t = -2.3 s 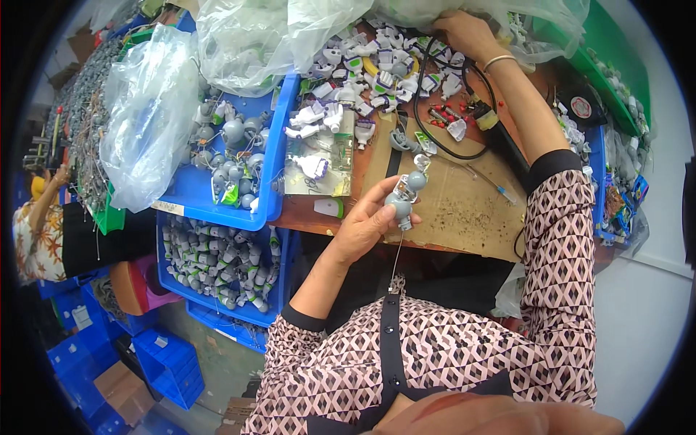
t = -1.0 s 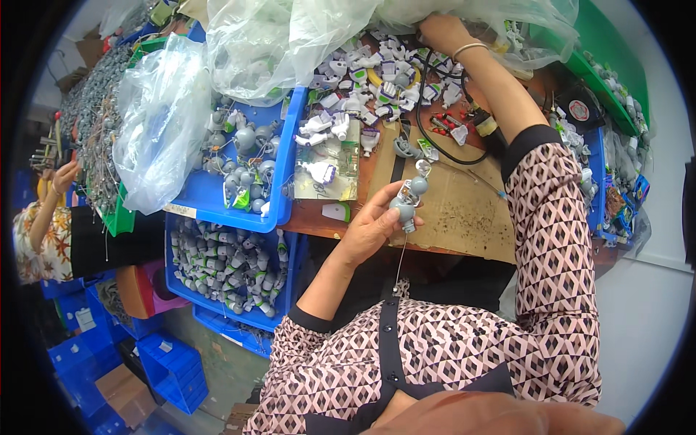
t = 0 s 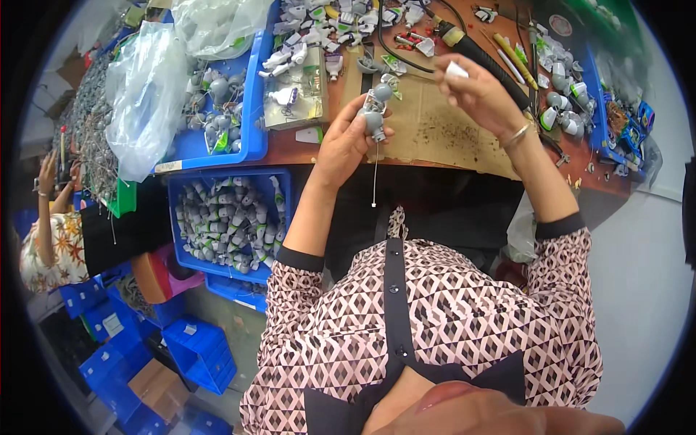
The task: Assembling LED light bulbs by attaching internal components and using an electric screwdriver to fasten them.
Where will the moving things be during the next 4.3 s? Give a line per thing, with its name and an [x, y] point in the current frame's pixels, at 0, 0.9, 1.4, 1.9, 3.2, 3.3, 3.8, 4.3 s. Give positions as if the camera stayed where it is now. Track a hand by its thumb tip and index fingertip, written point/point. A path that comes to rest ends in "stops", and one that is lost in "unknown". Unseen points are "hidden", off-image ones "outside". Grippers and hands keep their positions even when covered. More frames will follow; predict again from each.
grey ball-jointed assembly with wire: [376, 108] [398, 122] [393, 124] [398, 122] [405, 123] [406, 122] [398, 124] [398, 124]
white shell cover with red dot: [457, 71] [462, 123] [404, 121] stops
black electric screwdriver: [481, 61] [481, 61] [481, 61] [481, 61] [462, 54] [458, 52] [458, 40] [401, 55]
black tape strip: [365, 85] [365, 85] [365, 85] [365, 85] [365, 85] [365, 85] [365, 85] [355, 105]
left hand: [358, 116]/[370, 95] [395, 124]/[387, 116] [392, 127]/[389, 116] [392, 134]/[392, 118] [398, 140]/[400, 113] [400, 142]/[400, 113] [351, 128]/[343, 111] [350, 139]/[346, 127]
right hand: [446, 77]/[432, 64] [460, 133]/[457, 110] [412, 129]/[401, 110] [413, 131]/[406, 112] [455, 57]/[460, 39] [456, 56]/[463, 37] outside [412, 2]/outside

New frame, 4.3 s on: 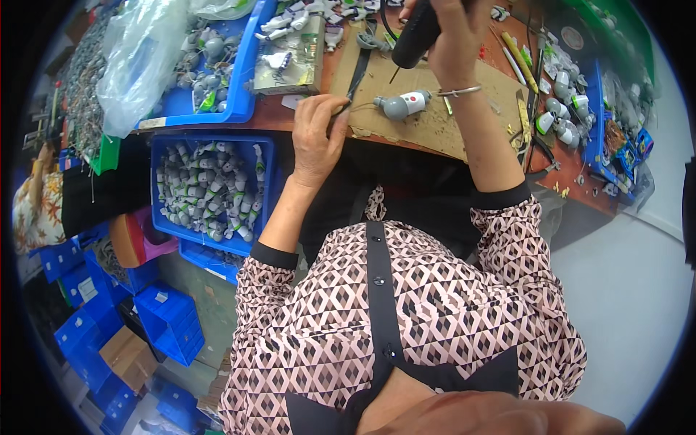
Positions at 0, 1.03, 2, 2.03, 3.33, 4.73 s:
grey ball-jointed assembly with wire: [402, 105] [390, 95] [388, 95] [388, 95] [392, 105] [359, 69]
white shell cover with red dot: [413, 102] [397, 92] [397, 91] [397, 91] [404, 104] [362, 61]
black electric screwdriver: [420, 30] [508, 42] [504, 44] [504, 44] [440, 32] [457, 26]
black tape strip: [357, 78] [355, 61] stops
left hand: [345, 114]/[343, 100] [399, 113]/[394, 90] [393, 108]/[387, 89] [390, 109]/[384, 87] [394, 120]/[389, 90] [331, 65]/[359, 69]
right hand: outside [548, 39]/[514, 1] [530, 46]/[499, 4] [530, 48]/[499, 5] [433, 72]/[424, 5] [442, 29]/[453, 7]

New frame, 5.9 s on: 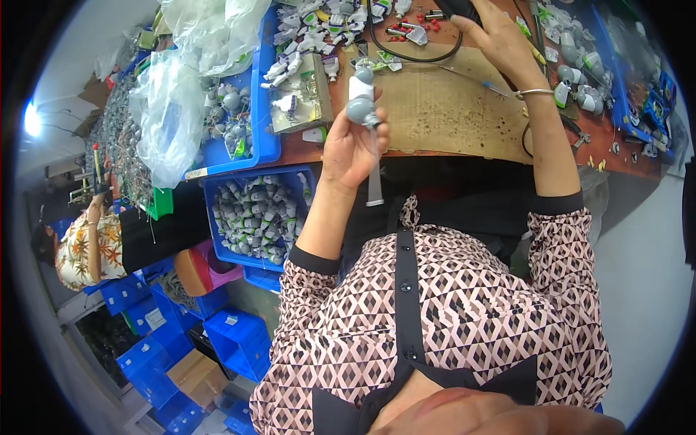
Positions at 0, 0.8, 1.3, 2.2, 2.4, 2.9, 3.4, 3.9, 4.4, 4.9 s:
grey ball-jointed assembly with wire: [362, 98] [402, 119] [403, 118] [401, 116] [401, 117] [400, 119] [407, 111] [407, 111] [382, 91] [388, 101]
white shell cover with red dot: [361, 89] [409, 115] [410, 116] [409, 111] [409, 112] [409, 115] [409, 110] [409, 110] [380, 81] [389, 92]
black electric screwdriver: [461, 9] [490, 51] [462, 46] [477, 23] [467, 33] [460, 41] [510, 10] [453, 23] [467, 35] [467, 35]
thin blue-handled pick tool: [486, 84] [486, 84] [486, 84] [486, 84] [486, 84] [486, 84] [486, 84] [486, 84] [466, 71] [430, 91]
left hand: [344, 103]/[377, 92] [415, 129]/[406, 106] [421, 128]/[406, 108] [414, 128]/[400, 103] [416, 127]/[403, 107] [416, 126]/[404, 105] [411, 90]/[402, 88] [405, 87]/[398, 62] [367, 86]/[386, 83] [371, 90]/[390, 95]
right hand: [457, 19]/outside [443, 51]/outside [397, 97]/[417, 37] [457, 31]/outside [437, 48]/outside [398, 89]/[413, 30] outside [437, 30]/[439, 4] [462, 77]/[466, 67] [438, 91]/[436, 82]

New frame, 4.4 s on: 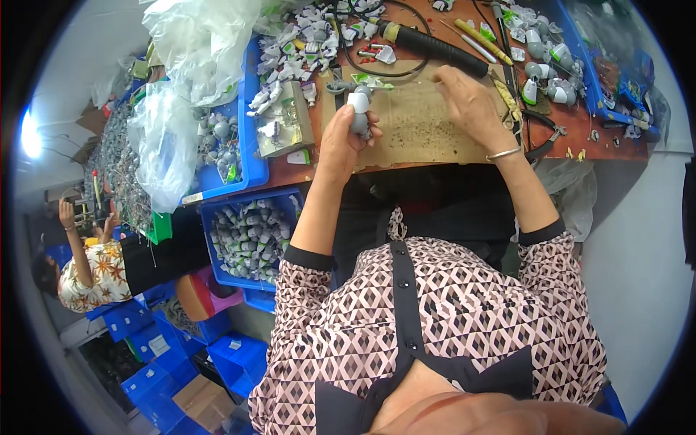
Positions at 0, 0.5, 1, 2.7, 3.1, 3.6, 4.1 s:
grey ball-jointed assembly with wire: [360, 111] [367, 119] [363, 123] [393, 120] stops
white shell cover with red dot: [358, 102] [368, 111] [365, 116] [442, 79] [436, 87] stops
thin blue-handled pick tool: [437, 84] [405, 107] [398, 114] [418, 104] stops
black tape strip: [339, 100] [339, 100] [339, 100] [339, 100] [343, 132] [345, 143] [346, 132]
left hand: [348, 107]/[366, 103] [352, 111]/[371, 113] [349, 111]/[370, 117] [318, 143]/[317, 137] [328, 176]/[332, 177] [344, 186]/[350, 191] [353, 179]/[354, 175]
right hand: [435, 90]/[438, 79] [413, 106]/[411, 97] [403, 115]/[400, 110] [440, 84]/[444, 73] [354, 191]/[349, 185] [350, 181]/[350, 186] [359, 171]/[360, 171]

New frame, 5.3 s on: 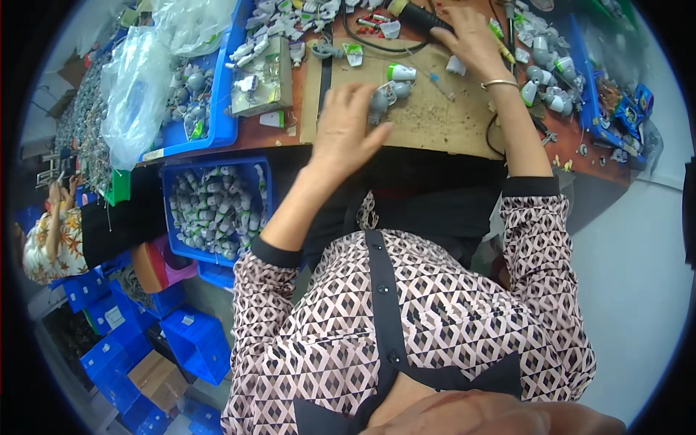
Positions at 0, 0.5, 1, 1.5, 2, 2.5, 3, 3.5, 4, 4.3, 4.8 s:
grey ball-jointed assembly with wire: [387, 96] [368, 106] [381, 103] [381, 104] [384, 106] [383, 100] [380, 109] [380, 109] [381, 100] [377, 85] [380, 84]
black electric screwdriver: [435, 25] [425, 26] [411, 36] [406, 41] [414, 42] [411, 42] outside outside [471, 28] stops
left hand: [379, 125]/[367, 89] [382, 116]/[375, 88] [386, 113]/[376, 93] [388, 114]/[378, 93] [391, 115]/[380, 95] [388, 111]/[378, 92] [378, 68]/[369, 71] [375, 57]/[375, 53] [382, 114]/[374, 90] [379, 97]/[369, 77] [375, 98]/[375, 72]
right hand: [431, 31]/[442, 10] outside [414, 21]/outside [379, 42]/outside [356, 33]/outside [388, 39]/outside outside [415, 6]/outside [393, 108]/[386, 83] [388, 97]/[386, 74] [393, 92]/[396, 73]

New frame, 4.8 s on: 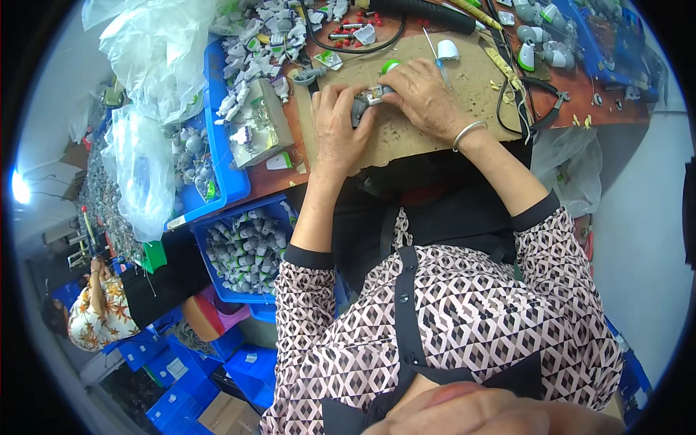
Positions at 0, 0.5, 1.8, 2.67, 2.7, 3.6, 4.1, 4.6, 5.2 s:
grey ball-jointed assembly with wire: [370, 98] [368, 104] [367, 108] [359, 103] [360, 103] [336, 89] [365, 97] [375, 96] [388, 96]
thin blue-handled pick tool: [439, 63] [439, 63] [400, 88] [433, 52] [433, 52] [433, 52] [433, 52] [433, 52] hidden
white shell with green rim: [390, 67] [390, 67] [390, 67] [390, 67] [390, 67] [388, 83] [395, 72] stops
white shell cover with dark hole: hidden hidden hidden hidden hidden [400, 67] [382, 52] [304, 122] [303, 122]
left hand: [371, 112]/[362, 87] [373, 117]/[360, 96] [371, 119]/[359, 100] [364, 107]/[350, 96] [362, 103]/[349, 92] [332, 87]/[327, 83] [380, 111]/[370, 93] [400, 129]/[391, 108] [407, 130]/[401, 110]
right hand: [386, 101]/[383, 81] [384, 107]/[383, 90] [402, 86]/[397, 75] [392, 113]/[394, 103] [388, 136]/[389, 126] [416, 54]/[391, 64] [407, 39]/[388, 53] [328, 123]/[323, 105] [244, 41]/[242, 37]

